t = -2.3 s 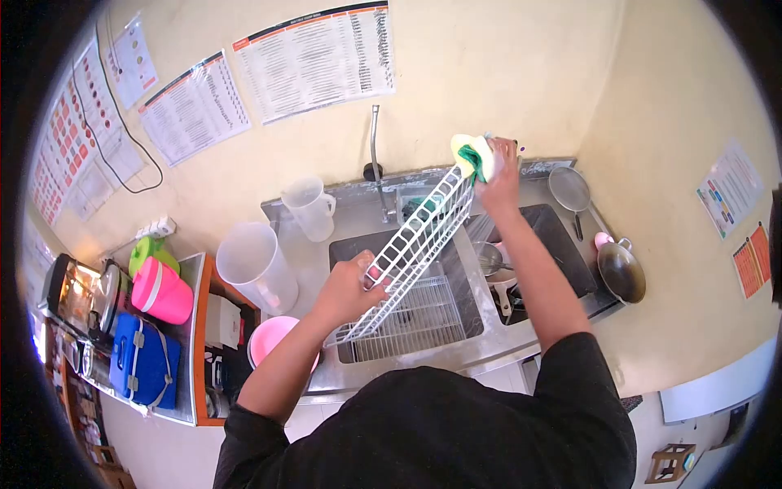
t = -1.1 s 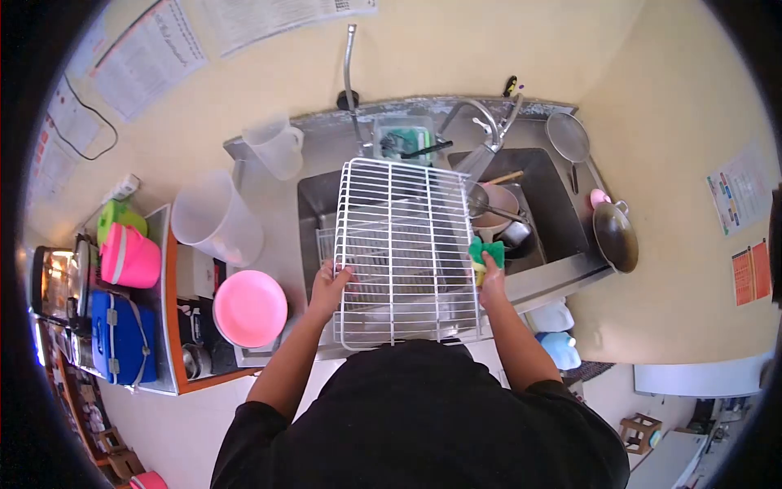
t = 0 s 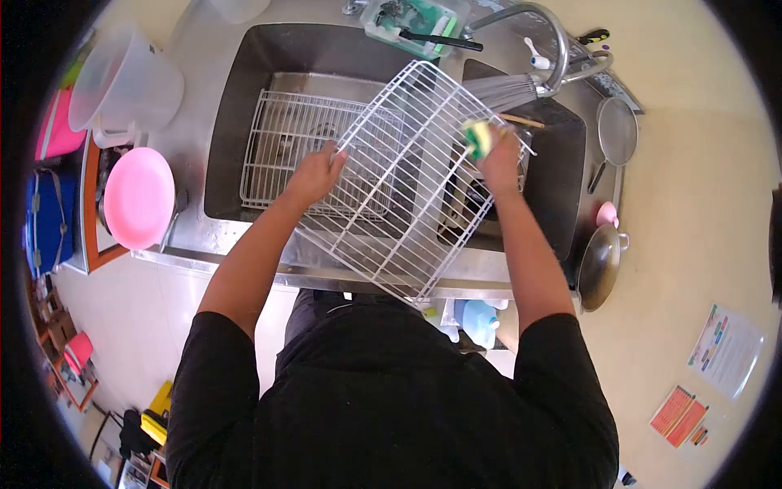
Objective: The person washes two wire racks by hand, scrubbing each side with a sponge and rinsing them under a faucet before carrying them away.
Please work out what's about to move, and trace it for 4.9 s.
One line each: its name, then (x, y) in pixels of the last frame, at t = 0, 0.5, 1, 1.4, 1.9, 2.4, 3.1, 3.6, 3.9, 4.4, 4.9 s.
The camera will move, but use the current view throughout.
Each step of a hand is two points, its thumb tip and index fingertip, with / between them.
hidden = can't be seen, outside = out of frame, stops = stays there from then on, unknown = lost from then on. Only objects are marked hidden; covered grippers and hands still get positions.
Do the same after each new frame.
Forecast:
white wire rack: (413, 181) (427, 180) (425, 179) (425, 180) (432, 170) (419, 171) (423, 171) (423, 166) (431, 166) (446, 168) (448, 174)
yellow sponge: (480, 137) (453, 152) (371, 208) (364, 161) (332, 227) (357, 180) (374, 181) (433, 266) (366, 254) (446, 260) (364, 231)
worn green and yellow scouring pad: (472, 143) (444, 158) (354, 196) (369, 134) (400, 148) (380, 159) (393, 160) (447, 226) (382, 221) (463, 245) (386, 207)
left hand: (344, 154)/(334, 149) (356, 146)/(347, 148) (347, 143)/(350, 148) (344, 140)/(354, 153) (336, 139)/(370, 153) (337, 141)/(370, 152) (353, 152)/(372, 151) (355, 151)/(374, 152) (359, 153)/(375, 153) (370, 160)/(381, 162) (364, 162)/(372, 164)
right hand: (473, 153)/(480, 136) (455, 164)/(451, 143) (382, 204)/(368, 190) (370, 161)/(368, 139) (350, 219)/(330, 204) (361, 191)/(356, 162) (378, 193)/(372, 165) (433, 269)/(420, 252) (370, 256)/(369, 234) (448, 258)/(458, 245) (373, 233)/(374, 217)

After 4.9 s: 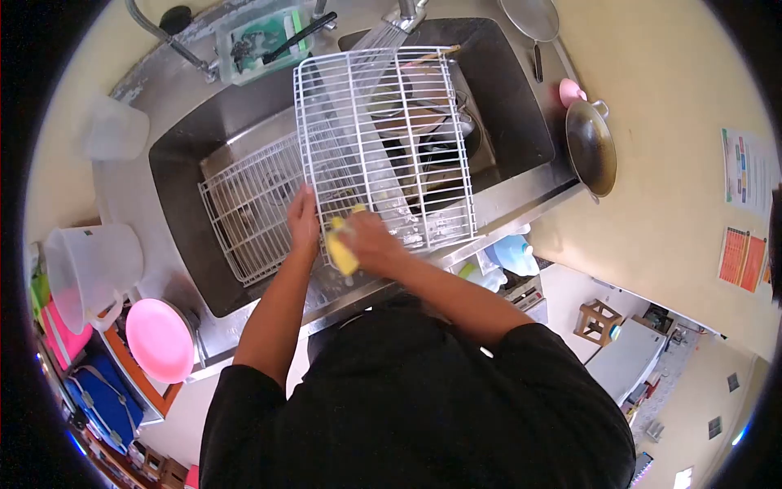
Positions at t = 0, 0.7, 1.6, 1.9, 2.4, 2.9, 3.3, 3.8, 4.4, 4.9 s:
white wire rack: (385, 153) (345, 157) (345, 157) (345, 157) (345, 157) (345, 157) (340, 147) (344, 147) (334, 146) (333, 147)
yellow sponge: (342, 251) (418, 169) (395, 181) (391, 182) (339, 170) (283, 2) (327, 132) (317, 184) (306, 204) (294, 190)
worn green and yellow scouring pad: (351, 216) (376, 213) (364, 198) (337, 207) (325, 203) (268, 25) stops
left hand: (308, 191)/(317, 186) (316, 221)/(296, 196) (337, 201)/(341, 194) (300, 203)/(310, 200) (296, 201)/(299, 185) (198, 47)/(191, 56) (298, 200)/(290, 199) (287, 202)/(293, 198) stops
right hand: (351, 248)/(343, 234) (414, 172)/(390, 165) (380, 198)/(378, 181) (382, 198)/(375, 178) (324, 198)/(318, 172) (278, 21)/outside (331, 151)/(325, 119) (309, 155)/(302, 148) (306, 200)/(292, 189) (308, 185)/(297, 178)

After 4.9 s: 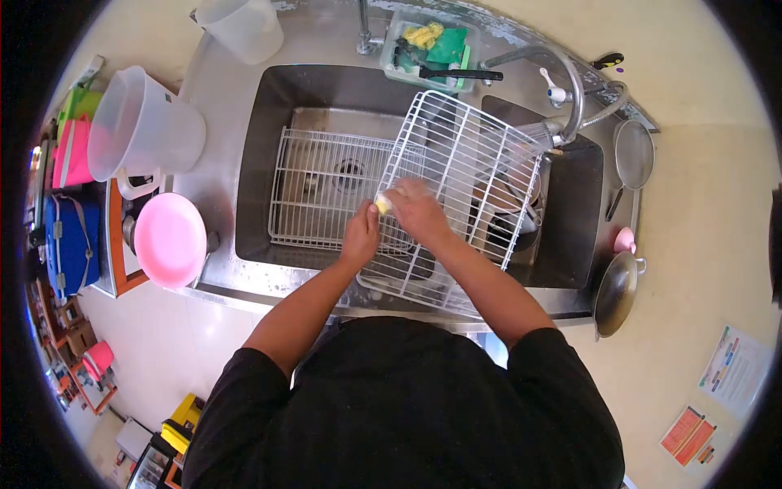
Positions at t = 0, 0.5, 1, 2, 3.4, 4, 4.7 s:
white wire rack: (452, 200) (454, 200) (448, 200) (450, 204) (456, 214) (449, 232) (471, 296)
yellow sponge: (385, 203) (404, 202) (491, 149) (521, 163) (498, 164) (490, 140) (439, 193)
left hand: (375, 206)/(376, 210) (378, 209)/(372, 210) (370, 209)/(361, 211) (372, 209)/(361, 216) (377, 216)/(362, 225) (408, 317)/(413, 303) (410, 185)/(404, 185)
right hand: (400, 207)/(395, 195) (418, 204)/(412, 195) (490, 150)/(494, 147) (532, 156)/(536, 150) (500, 177)/(504, 171) (484, 150)/(502, 147) (441, 205)/(456, 190)

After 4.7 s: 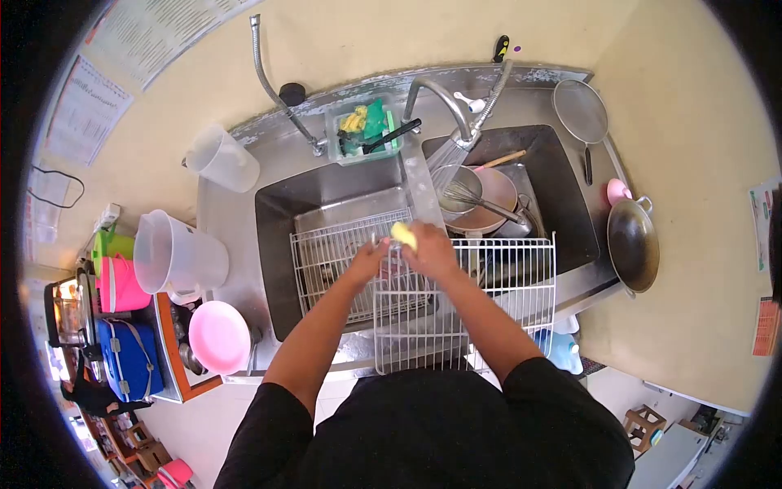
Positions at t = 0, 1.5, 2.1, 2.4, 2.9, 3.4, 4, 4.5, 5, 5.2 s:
white wire rack: (464, 306) (416, 322) (427, 319) (414, 326) (411, 320) (404, 305) (401, 297) (414, 292) (422, 290) (424, 291)
yellow sponge: (403, 235) (401, 249) (342, 262) (452, 243) (433, 236) (416, 236) (456, 240) (415, 252) (463, 239) (414, 269)
left hand: (381, 238)/(382, 241) (316, 253)/(348, 259) (327, 253)/(358, 258) (318, 261)/(352, 262) (314, 261)/(348, 260) (307, 257)/(337, 254) (303, 255)/(331, 254) (313, 256)/(335, 259) (320, 259)/(339, 262) (322, 259)/(340, 261)
right hand: (408, 243)/(414, 226) (391, 264)/(387, 255) (349, 277)/(343, 266) (445, 255)/(443, 242) (424, 249)/(418, 240) (421, 254)/(411, 237) (448, 253)/(447, 237) (424, 255)/(426, 251) (464, 254)/(465, 238) (430, 278)/(428, 273)

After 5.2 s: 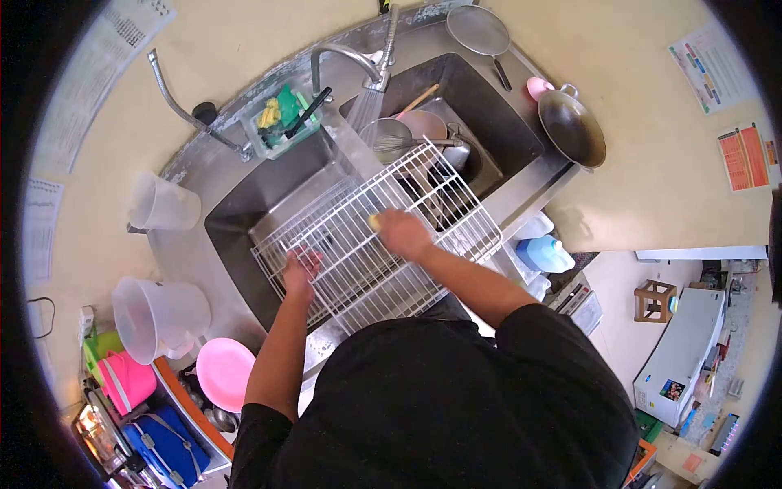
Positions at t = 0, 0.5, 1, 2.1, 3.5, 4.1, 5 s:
white wire rack: (393, 240) (398, 236) (388, 233) (329, 264) (360, 197) (456, 175) (430, 264)
yellow sponge: (375, 221) (357, 236) (394, 182) (284, 106) stops
left hand: (289, 251)/(305, 246) (292, 248)/(307, 245) (295, 257)/(312, 253) (241, 262)/(260, 268) (275, 246)/(279, 254) (350, 188)/(363, 205) (333, 178)/(347, 171)
right hand: (393, 221)/(389, 218) (367, 236)/(367, 230) (397, 191)/(398, 185) (386, 55)/(378, 47) (438, 141)/(428, 142) (551, 193)/(541, 190) (495, 324)/(498, 312)

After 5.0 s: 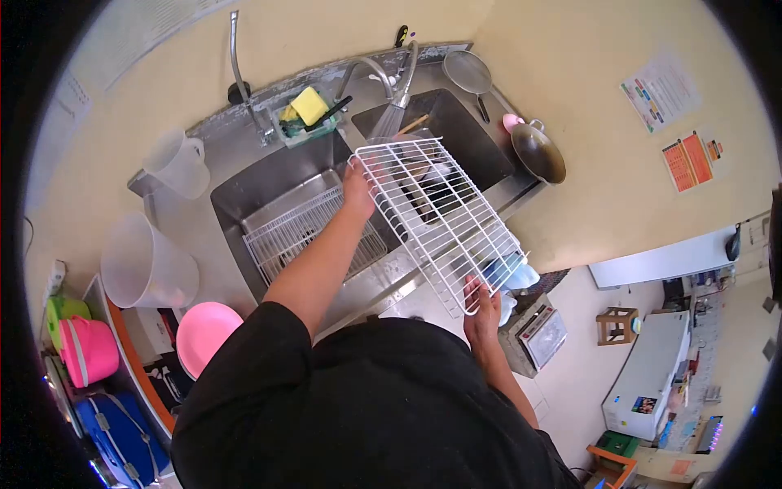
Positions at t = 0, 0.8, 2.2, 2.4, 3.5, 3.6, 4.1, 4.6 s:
white wire rack: (437, 220) (466, 208) outside outside outside outside hidden hidden
left hand: (356, 159)/(366, 157) (421, 167)/(415, 160) (519, 383)/(533, 381) (473, 374)/(471, 366) (405, 354)/(400, 353) (406, 348)/(399, 346) (335, 298)/(327, 291) (329, 291)/(319, 291)
right hand: (484, 285)/(485, 278) (504, 306)/(508, 300) outside outside (438, 460)/(435, 457) (440, 452)/(437, 448) (493, 421)/(492, 417) (453, 188)/(444, 182)

